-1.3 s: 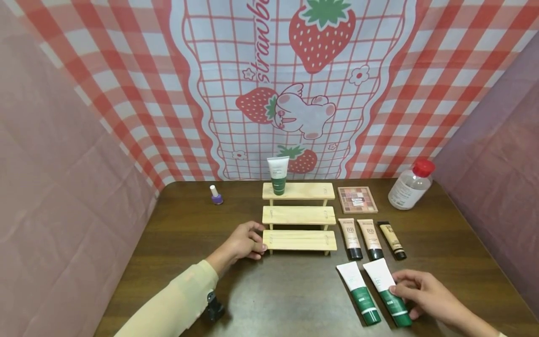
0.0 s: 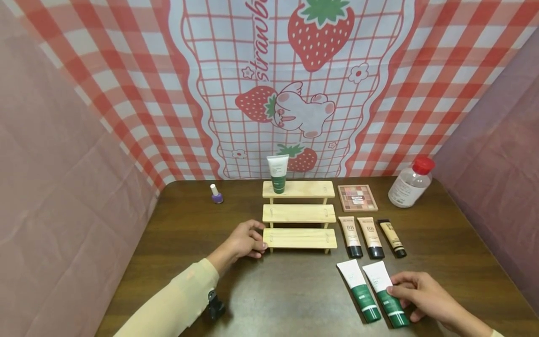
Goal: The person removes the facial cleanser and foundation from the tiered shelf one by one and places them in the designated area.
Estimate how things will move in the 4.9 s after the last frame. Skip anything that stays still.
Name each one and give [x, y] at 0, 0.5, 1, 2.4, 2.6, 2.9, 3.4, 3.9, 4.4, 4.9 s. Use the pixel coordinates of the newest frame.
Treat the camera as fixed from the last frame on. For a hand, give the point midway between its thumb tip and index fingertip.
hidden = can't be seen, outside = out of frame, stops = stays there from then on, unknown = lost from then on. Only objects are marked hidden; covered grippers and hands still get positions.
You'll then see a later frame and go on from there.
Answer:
right hand: [387, 286] [387, 286] [387, 286] [296, 181] [292, 180] [288, 177] [282, 177] stops

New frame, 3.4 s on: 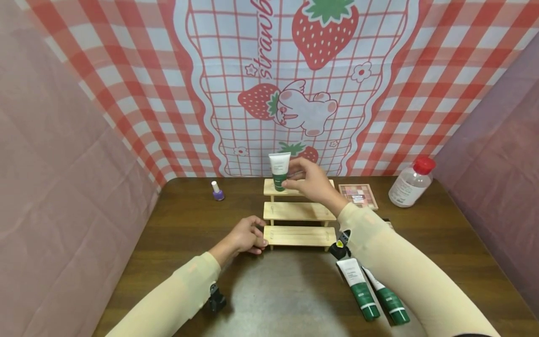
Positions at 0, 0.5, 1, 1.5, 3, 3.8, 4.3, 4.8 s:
green and white facial cleanser tube: [280, 171] [280, 171] [280, 171] [280, 172] [388, 234] [408, 279] [411, 287] [410, 290]
right hand: [283, 175] [283, 175] [282, 174] [282, 175] [392, 232] [414, 273] [416, 281] [416, 284]

